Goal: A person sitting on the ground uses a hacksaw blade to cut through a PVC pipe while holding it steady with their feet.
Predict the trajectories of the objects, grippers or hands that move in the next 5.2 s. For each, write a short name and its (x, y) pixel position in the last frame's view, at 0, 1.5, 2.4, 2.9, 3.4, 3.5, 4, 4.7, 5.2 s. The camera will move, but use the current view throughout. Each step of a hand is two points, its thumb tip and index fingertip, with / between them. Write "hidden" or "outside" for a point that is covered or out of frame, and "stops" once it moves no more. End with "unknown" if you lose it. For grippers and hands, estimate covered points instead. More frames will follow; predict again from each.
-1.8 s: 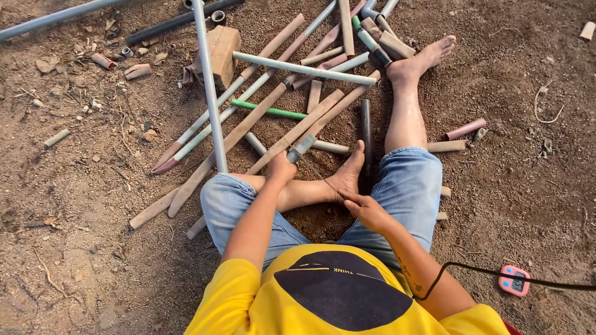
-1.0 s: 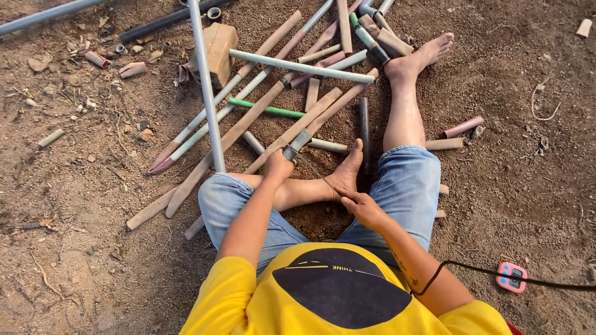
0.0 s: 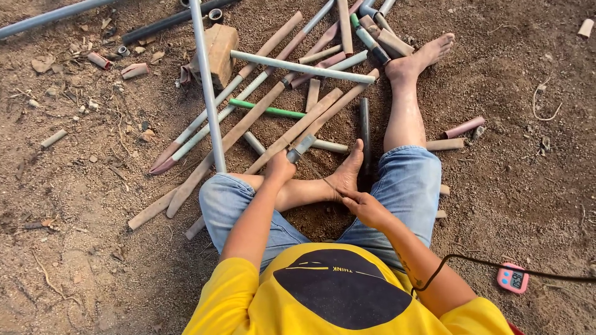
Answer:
short gray PVC pipe with fitting: (300, 149) (303, 151) (300, 140) (313, 139) (310, 148) (315, 150) (308, 150) (304, 146) (310, 147)
thin hacksaw blade: (322, 179) (318, 173) (325, 159) (329, 164) (334, 181) (334, 183) (328, 182) (321, 176) (327, 173)
left hand: (290, 167)/(290, 160) (294, 167)/(295, 162) (299, 157)/(294, 150) (299, 156)/(301, 148) (300, 164)/(301, 156) (302, 165)/(303, 158) (300, 168)/(298, 160) (296, 164)/(293, 158) (300, 163)/(298, 158)
right hand: (346, 200)/(339, 192) (331, 187)/(326, 178) (355, 186)/(348, 179) (345, 183)/(343, 185) (355, 208)/(349, 197) (353, 206)/(347, 195) (353, 211)/(345, 189) (352, 211)/(338, 189) (352, 212)/(344, 188)

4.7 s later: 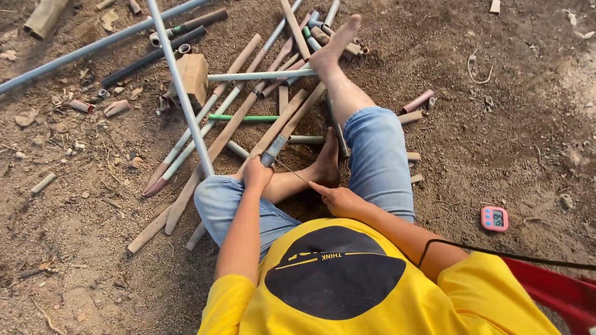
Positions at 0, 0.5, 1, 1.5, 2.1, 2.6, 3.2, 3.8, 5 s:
right hand: (326, 200)/(310, 182) (327, 200)/(315, 179) (315, 189)/(305, 176) (322, 195)/(312, 185) (319, 191)/(310, 182) (322, 193)/(313, 185) (324, 189)/(316, 181) (321, 191)/(313, 184) (326, 189)/(314, 173)

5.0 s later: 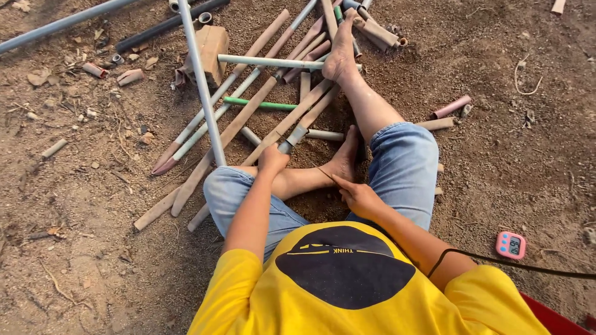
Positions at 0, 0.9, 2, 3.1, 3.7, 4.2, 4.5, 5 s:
short gray PVC pipe with fitting: (292, 140) (288, 140) (289, 131) (279, 143) (281, 137) (295, 147) (286, 142) (288, 144)
thin hacksaw blade: (307, 160) (310, 165) (310, 159) (311, 171) (315, 173) (319, 180) (316, 173) (308, 168)
left hand: (284, 158)/(283, 153) (282, 158)/(278, 149) (278, 147)/(275, 140) (283, 160)/(278, 155) (284, 158)/(280, 151) (286, 168)/(286, 160) stops
right hand: (343, 190)/(333, 172) (336, 183)/(330, 175) (331, 177)/(324, 171) (344, 197)/(336, 183) (342, 194)/(337, 183) (342, 199)/(337, 190) (343, 195)/(338, 185) (326, 185)/(322, 178)

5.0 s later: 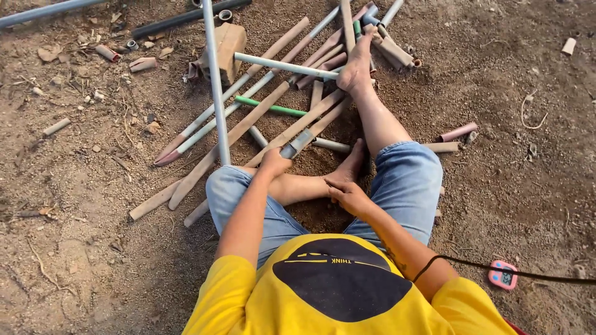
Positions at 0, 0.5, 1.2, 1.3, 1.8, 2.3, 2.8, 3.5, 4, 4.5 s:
short gray PVC pipe with fitting: (295, 145) (287, 136) (300, 145) (299, 143) (289, 140) (298, 146) (301, 150) (302, 149) (304, 151) (307, 150)
right hand: (330, 188)/(326, 181) (343, 194)/(338, 183) (335, 189)/(328, 178) (343, 194)/(336, 183) (351, 194)/(344, 185) (336, 195)/(330, 184) (331, 189)/(326, 183) (331, 187)/(326, 180) (331, 186)/(326, 178) (337, 189)/(330, 180)

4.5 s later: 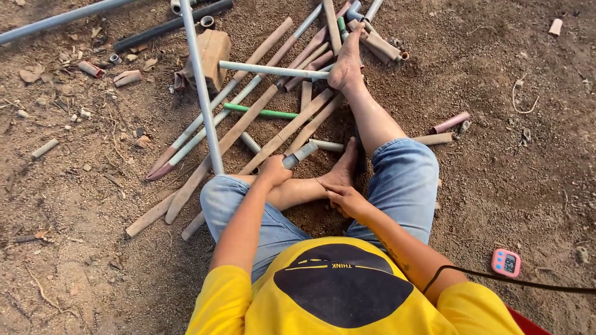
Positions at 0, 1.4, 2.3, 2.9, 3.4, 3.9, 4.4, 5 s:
short gray PVC pipe with fitting: (299, 155) (297, 155) (292, 150) (294, 152) (294, 155) (296, 157) (289, 162) (289, 162)
left hand: (291, 175)/(287, 170) (290, 174)/(289, 170) (286, 171)/(285, 167) (287, 172)/(285, 169) (287, 176)/(284, 172) (289, 176)/(286, 172) (240, 126)/(224, 103) (206, 147)/(202, 130)
right hand: (330, 193)/(323, 185) (323, 185)/(318, 177) (346, 207)/(340, 196) (344, 205)/(337, 195) (330, 200)/(324, 189) (325, 190)/(320, 183) (323, 191)/(319, 186) (317, 195)/(314, 188)

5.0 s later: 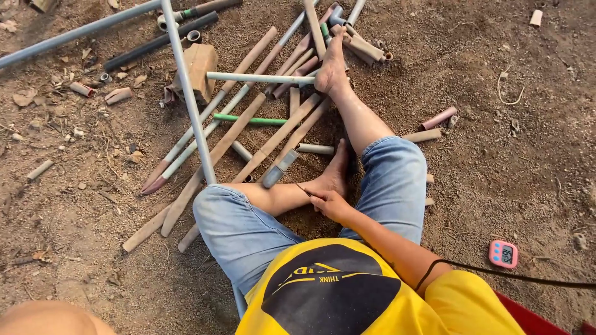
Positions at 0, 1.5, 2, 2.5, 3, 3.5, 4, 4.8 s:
left hand: (195, 157)/(190, 141) (281, 188)/(281, 186) (282, 185)/(279, 183) (281, 186)/(278, 183) (279, 184)/(279, 182) (280, 182)/(277, 177) (281, 186)/(278, 185) (276, 183)/(274, 180)
right hand: (312, 199)/(308, 192) (318, 203)/(312, 195) (327, 204)/(320, 197) (333, 210)/(328, 202) (324, 204)/(319, 197) (327, 201)/(321, 194) (316, 200)/(310, 193) (335, 210)/(328, 199)

